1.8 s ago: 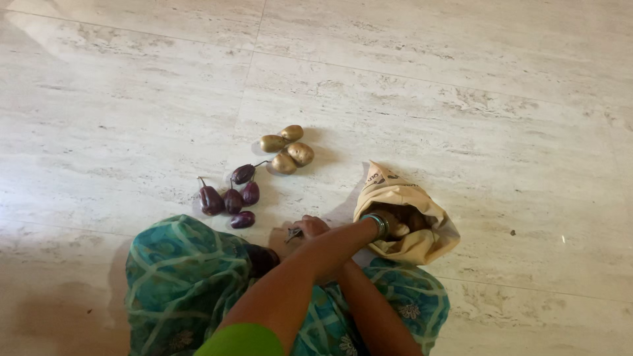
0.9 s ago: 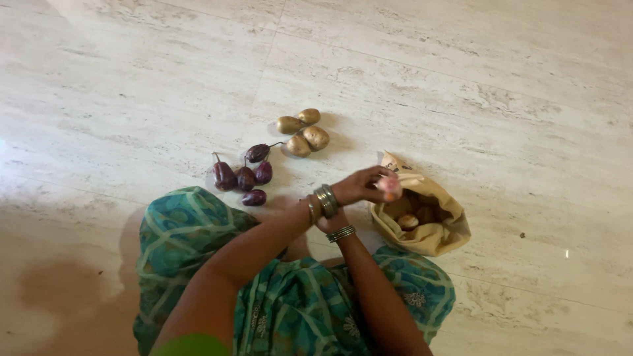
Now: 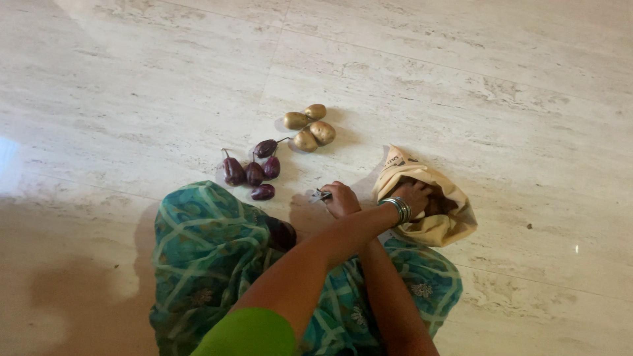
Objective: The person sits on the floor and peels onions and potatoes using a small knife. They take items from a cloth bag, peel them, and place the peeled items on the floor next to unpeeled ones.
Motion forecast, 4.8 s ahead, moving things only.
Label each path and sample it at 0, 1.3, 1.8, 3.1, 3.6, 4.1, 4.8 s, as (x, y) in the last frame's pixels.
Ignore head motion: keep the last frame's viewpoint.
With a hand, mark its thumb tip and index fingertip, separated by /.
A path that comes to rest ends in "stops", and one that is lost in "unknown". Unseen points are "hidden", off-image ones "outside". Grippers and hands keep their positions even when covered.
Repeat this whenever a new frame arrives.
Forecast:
small grey cloth: (319, 196) hidden (320, 191) (351, 174) (302, 188) (314, 184) (304, 191)
pale peach onion: hidden (354, 192) hidden hidden hidden (318, 194) hidden
left hand: (418, 215)/(421, 207) (347, 196)/(353, 184) (411, 204)/(405, 199) (332, 214)/(328, 195) (321, 201)/(317, 181) (325, 206)/(318, 186) (322, 203)/(316, 188)
right hand: (327, 198)/(322, 192) (342, 185)/(340, 177) (328, 195)/(322, 188) (350, 173)/(353, 166) (318, 193)/(309, 183) (323, 187)/(319, 179) (316, 197)/(309, 190)

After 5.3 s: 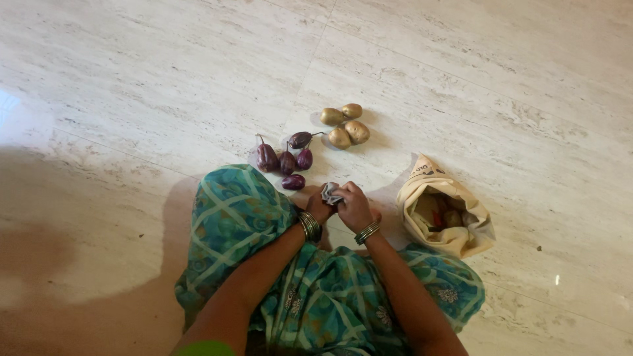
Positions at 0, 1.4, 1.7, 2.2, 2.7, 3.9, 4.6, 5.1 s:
small grey cloth: (331, 193) (351, 186) (352, 185) (349, 187) (347, 189) (345, 189) (346, 185) (353, 187)
left hand: (343, 205)/(336, 188) (329, 189)/(336, 182) (333, 191)/(342, 183) (335, 189)/(343, 192) (333, 190)/(337, 188) (331, 186)/(336, 178) (346, 209)/(343, 189) (349, 209)/(345, 188)
right hand: (341, 203)/(334, 195) (350, 185)/(351, 180) (351, 186)/(352, 183) (350, 188)/(352, 184) (345, 190)/(346, 184) (342, 194)/(344, 188) (348, 191)/(350, 185) (352, 189)/(353, 186)

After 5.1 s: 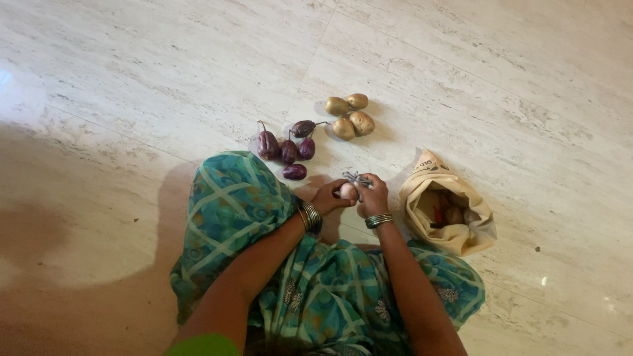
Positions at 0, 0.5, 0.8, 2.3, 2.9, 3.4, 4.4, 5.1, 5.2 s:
small grey cloth: (357, 181) (362, 181) (348, 179) (356, 181) (358, 182) (355, 184) (358, 181) (342, 180) (355, 178)
left hand: (353, 203)/(349, 182) (345, 186)/(347, 178) (340, 184)/(344, 172) (341, 179)/(347, 185) (340, 179)/(348, 183) (336, 182)/(344, 187) (334, 172)/(347, 182) (337, 178)/(344, 175) (339, 180)/(346, 173)

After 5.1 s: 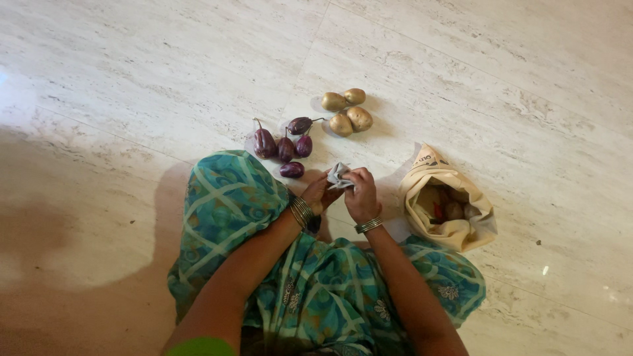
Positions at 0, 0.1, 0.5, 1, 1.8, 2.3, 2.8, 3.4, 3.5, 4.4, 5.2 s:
small grey cloth: (339, 176) (352, 174) (341, 181) (342, 177) (358, 178) (358, 177) (358, 174) (360, 177) (359, 177) (435, 160) (388, 165)
pale peach onion: (342, 178) (342, 177) (339, 182) (336, 186) (346, 185) (347, 186) (346, 182) (347, 181) (345, 178) (419, 143) (407, 145)
left hand: (334, 173)/(341, 170) (336, 175)/(343, 169) (332, 171)/(343, 177) (329, 172)/(339, 179) (339, 175)/(348, 181) (338, 176)/(348, 181) (336, 172)/(345, 179) (339, 178)/(346, 178) (337, 177)/(343, 176) (412, 156)/(408, 136) (370, 215)/(374, 201)
right hand: (349, 184)/(348, 177) (354, 178)/(356, 173) (351, 187)/(349, 179) (347, 183)/(347, 175) (355, 175)/(355, 172) (358, 176)/(358, 172) (356, 176)/(359, 172) (359, 175)/(359, 170) (357, 177)/(359, 173) (441, 159)/(446, 156) (385, 164)/(387, 156)

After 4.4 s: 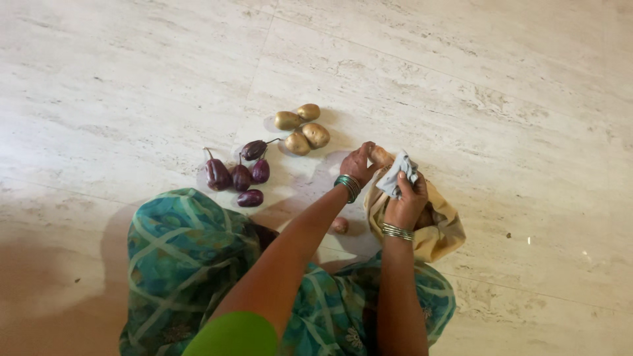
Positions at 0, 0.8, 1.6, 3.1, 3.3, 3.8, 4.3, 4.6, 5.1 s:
small grey cloth: (398, 174) (350, 184) (309, 192) (302, 194) (318, 194) (321, 199) (316, 193) (303, 197) (302, 199)
small pink onion: (339, 225) (340, 220) (309, 200) hidden (308, 197) (309, 198) (309, 198) hidden hidden
left hand: (378, 165)/(372, 146) (341, 232)/(344, 216) (306, 203)/(311, 192) (306, 201)/(307, 182) (306, 204)/(306, 183) (308, 209)/(308, 186) (313, 209)/(309, 190) (312, 208)/(306, 187) (311, 208)/(307, 192)
right hand: (403, 173)/(407, 170) (347, 183)/(349, 174) (315, 202)/(314, 194) (310, 202)/(310, 195) (317, 195)/(319, 191) (319, 194)/(320, 191) (316, 197)/(317, 192) (310, 203)/(309, 196) (309, 205)/(309, 199)

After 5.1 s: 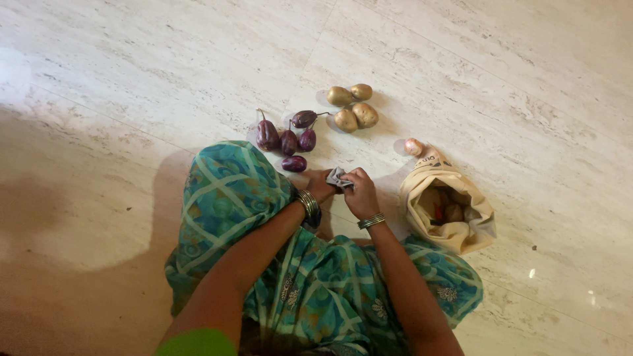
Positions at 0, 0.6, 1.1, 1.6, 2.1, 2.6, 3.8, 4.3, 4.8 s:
small grey cloth: (338, 178) (340, 178) (356, 175) (360, 176) (361, 175) (356, 175) hidden (327, 206) (329, 203)
small pink onion: hidden hidden (344, 178) (347, 179) (347, 178) (344, 174) hidden (386, 163) (386, 163)
left hand: (342, 190)/(340, 175) (347, 193)/(340, 173) (342, 181)/(346, 176) (343, 179)/(348, 175) (342, 176)/(346, 177) (337, 168)/(341, 173) (421, 162)/(425, 147) (465, 231)/(476, 228) (454, 220)/(457, 213)
right hand: (344, 184)/(346, 178) (346, 184)/(345, 178) (354, 176)/(357, 171) (358, 174)/(361, 170) (358, 172)/(360, 170) (354, 174)/(357, 170) (329, 212)/(329, 207) (332, 213)/(329, 204) (338, 209)/(332, 201)

